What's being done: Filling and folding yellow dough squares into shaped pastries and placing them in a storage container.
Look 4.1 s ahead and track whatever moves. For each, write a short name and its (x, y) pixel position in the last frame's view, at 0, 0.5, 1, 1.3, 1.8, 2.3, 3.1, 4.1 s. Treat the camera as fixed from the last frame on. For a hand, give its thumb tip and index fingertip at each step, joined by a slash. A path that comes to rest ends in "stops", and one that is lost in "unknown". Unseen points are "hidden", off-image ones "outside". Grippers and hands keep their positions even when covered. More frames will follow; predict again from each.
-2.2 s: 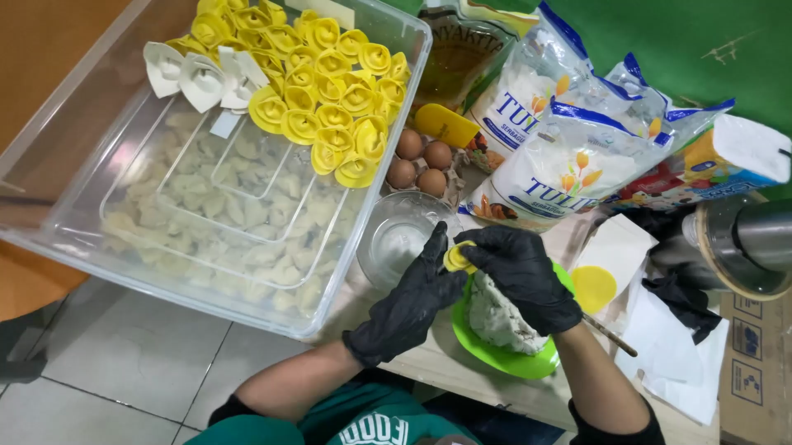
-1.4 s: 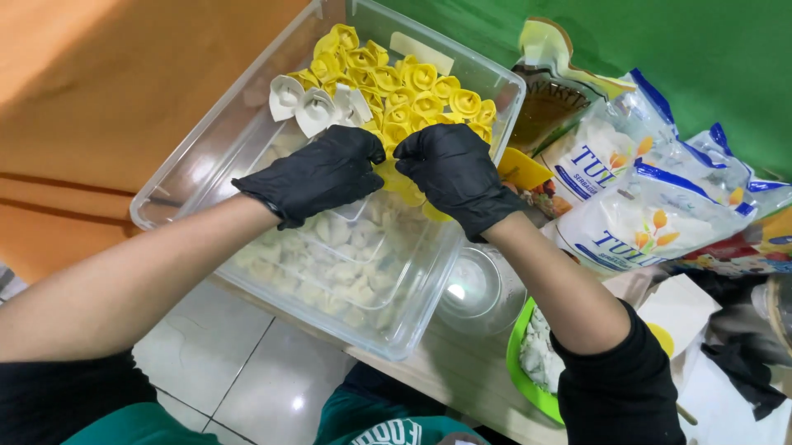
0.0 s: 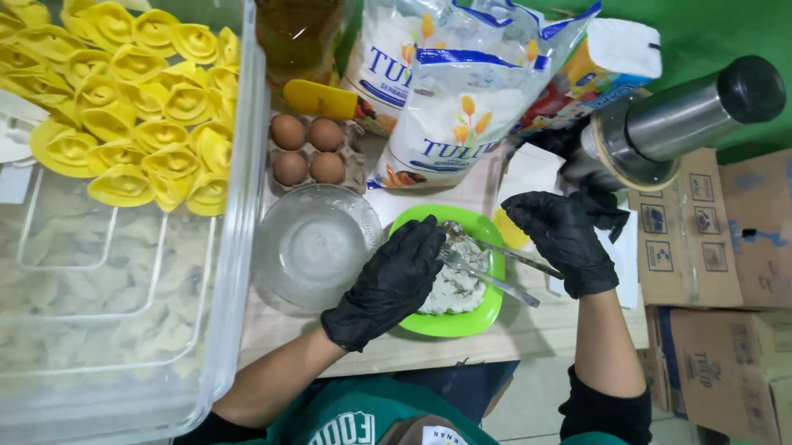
yellow dough wrapper: (509, 226) (509, 226) (512, 219) (511, 196) (453, 235) (458, 209) (465, 143) (487, 189)
yellow dough wrapper: hidden hidden hidden hidden hidden (464, 215) (506, 220) (518, 218)
left hand: (443, 265)/(446, 232) (449, 273)/(456, 244) (445, 274)/(450, 245) (433, 250)/(442, 222) (439, 228)/(436, 219) (447, 217)/(447, 184) (485, 220)/(473, 166) (474, 213)/(480, 194)
right hand: (507, 210)/(506, 202) (517, 223)/(515, 195) (527, 217)/(526, 205) (527, 203)/(536, 186) (514, 215)/(516, 193) (471, 215)/(478, 185) (522, 203)/(528, 187) (534, 214)/(546, 185)

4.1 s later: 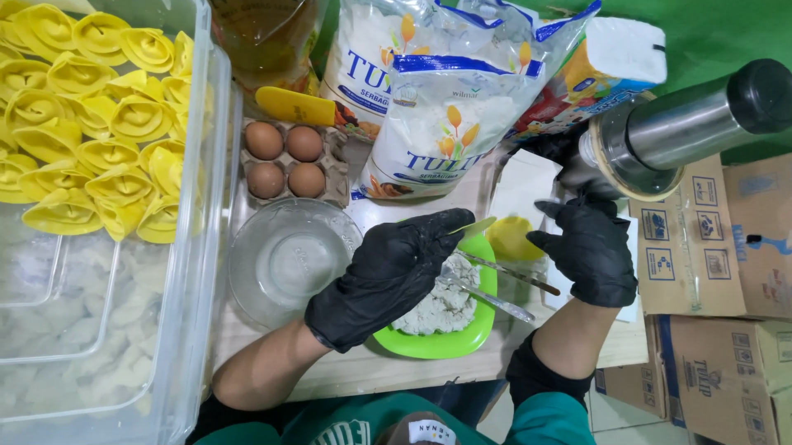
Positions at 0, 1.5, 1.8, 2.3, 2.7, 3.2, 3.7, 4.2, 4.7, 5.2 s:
yellow dough wrapper: (471, 227) (410, 272) (407, 275) (412, 271) (413, 264) (405, 255) (414, 265) stops
metal fork: (490, 299) (486, 274) (481, 272) (503, 268) (499, 267) (494, 265) (464, 260) (471, 254) (476, 252) (484, 244)
left hand: (461, 243)/(468, 221) (397, 247)/(405, 241) (398, 258)/(408, 243) (394, 252)/(399, 241) (391, 243)/(402, 235) (376, 245)/(389, 229) (416, 252)/(411, 227) (434, 260)/(421, 231) (434, 271)/(421, 237) (427, 266)/(412, 233)
right hand: (530, 233)/(543, 201) (497, 286)/(483, 260) (486, 279)/(482, 256) (459, 268)/(470, 261) (450, 269)/(451, 267) (488, 261)/(481, 256) (435, 258)/(443, 263) (444, 258)/(460, 265) (434, 264)/(456, 264) (428, 265)/(464, 257)

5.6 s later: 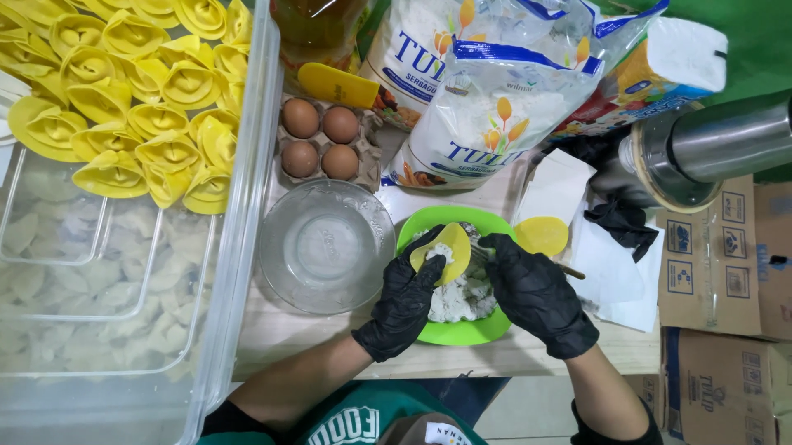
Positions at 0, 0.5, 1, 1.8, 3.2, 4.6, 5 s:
yellow dough wrapper: (441, 253) (428, 239) (414, 234) (415, 235) (427, 240) (412, 220) (413, 232)
metal fork: (505, 258) (518, 268) (524, 273) (535, 282) stops
left hand: (445, 250)/(439, 226) (432, 229)/(431, 215) (438, 222)/(429, 204) (406, 242)/(402, 224) (423, 243)/(418, 211) (433, 253)/(423, 219) (451, 238)/(433, 210)
right hand: (495, 278)/(494, 236) (475, 241)/(477, 230) (433, 244)/(428, 232) (439, 264)/(437, 251) (430, 245)/(433, 238) (428, 242)/(423, 230) (434, 235)/(438, 218)

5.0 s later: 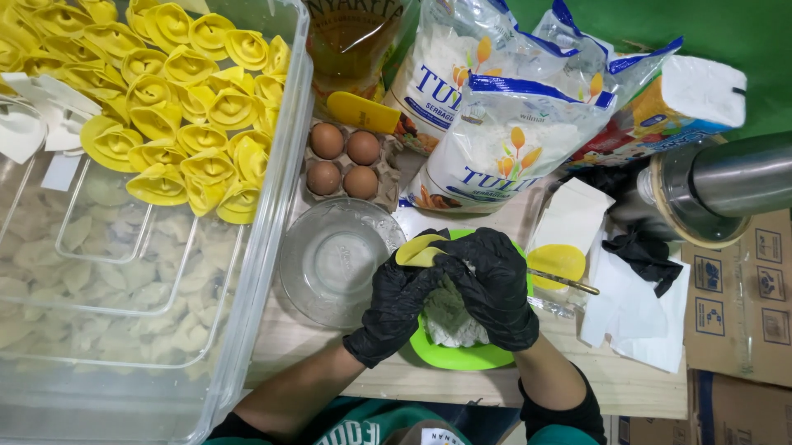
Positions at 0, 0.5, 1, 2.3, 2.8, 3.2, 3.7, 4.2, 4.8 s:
yellow dough wrapper: (421, 251) (420, 257) (421, 254) (421, 249) (347, 232) (359, 211) (366, 210) (370, 216) (398, 236)
left hand: (457, 259)/(442, 230) (451, 256)/(440, 245) (445, 257)/(435, 243) (430, 253)/(428, 227) (346, 245)/(322, 223) (362, 231)/(340, 206) (365, 234)/(339, 206) (378, 228)/(354, 200) (413, 240)/(392, 215)
right hand: (440, 255)/(445, 239) (441, 258)/(449, 231) (442, 258)/(446, 244) (451, 249)/(454, 241) (403, 262)/(395, 235) (377, 251)/(392, 201) (380, 251)/(381, 216) (411, 258)/(426, 277) (431, 265)/(414, 235)

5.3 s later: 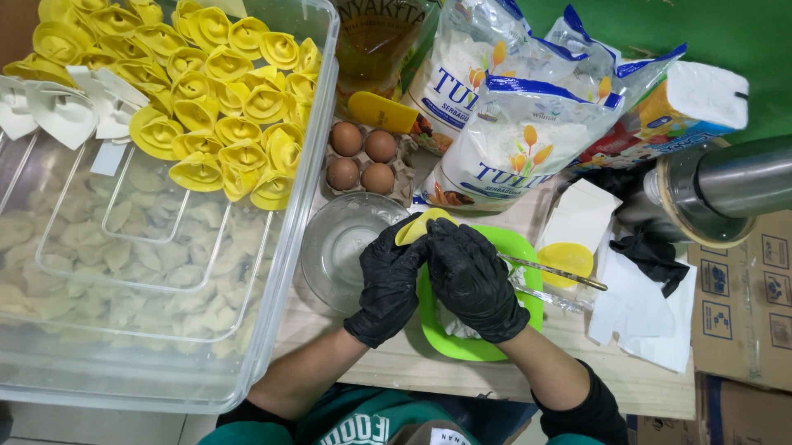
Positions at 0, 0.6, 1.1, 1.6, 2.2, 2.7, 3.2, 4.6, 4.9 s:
yellow dough wrapper: (423, 225) (444, 255) (432, 231) (438, 233) (437, 235) (434, 236) (432, 235) (448, 244) (447, 244)
left hand: (435, 229)/(421, 214) (452, 235)/(461, 229) (429, 230)/(420, 229) (439, 229)/(429, 209) (457, 237)/(443, 231) (444, 241)/(439, 229) (445, 234)/(443, 228) (442, 242)/(440, 229) (443, 244)/(439, 230)
right hand: (430, 251)/(429, 235) (466, 269)/(452, 251) (482, 254)/(496, 257) (451, 247)/(462, 230) (452, 251)/(465, 230) (439, 262)/(459, 227) (441, 257)/(457, 234) (453, 248)/(471, 229) (448, 249)/(468, 224)

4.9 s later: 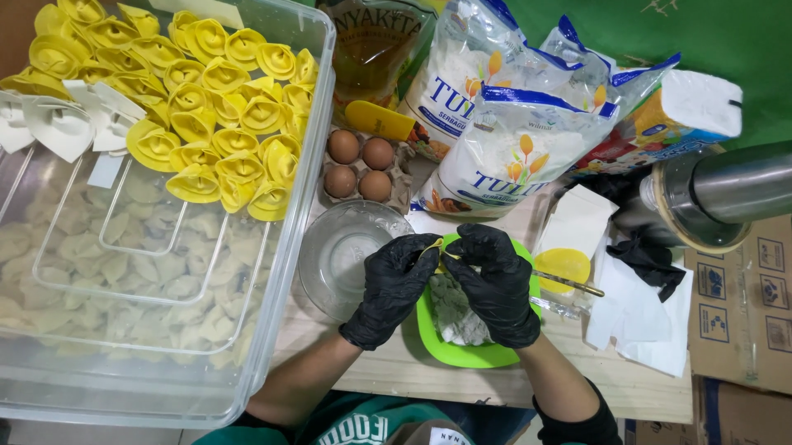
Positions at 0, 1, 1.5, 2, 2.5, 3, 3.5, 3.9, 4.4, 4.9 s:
yellow dough wrapper: (441, 251) (443, 254) (404, 220) (391, 220) (412, 242) (425, 257) (424, 257) (410, 237) (414, 241) (422, 241)
left hand: (437, 251)/(433, 237) (462, 257)/(445, 238) (405, 223)/(401, 210) (385, 209)/(380, 199) (411, 223)/(411, 218) (432, 235)/(427, 226) (431, 232)/(429, 229) (398, 226)/(392, 210) (412, 235)/(409, 219) (417, 241)/(421, 228)
right hand: (442, 256)/(461, 231) (452, 248)/(456, 223) (430, 232)/(431, 221) (400, 246)/(398, 234) (439, 229)/(441, 218) (440, 250)/(431, 238) (432, 254)/(426, 237) (432, 236)/(429, 229) (425, 243)/(426, 231) (427, 241)/(431, 233)

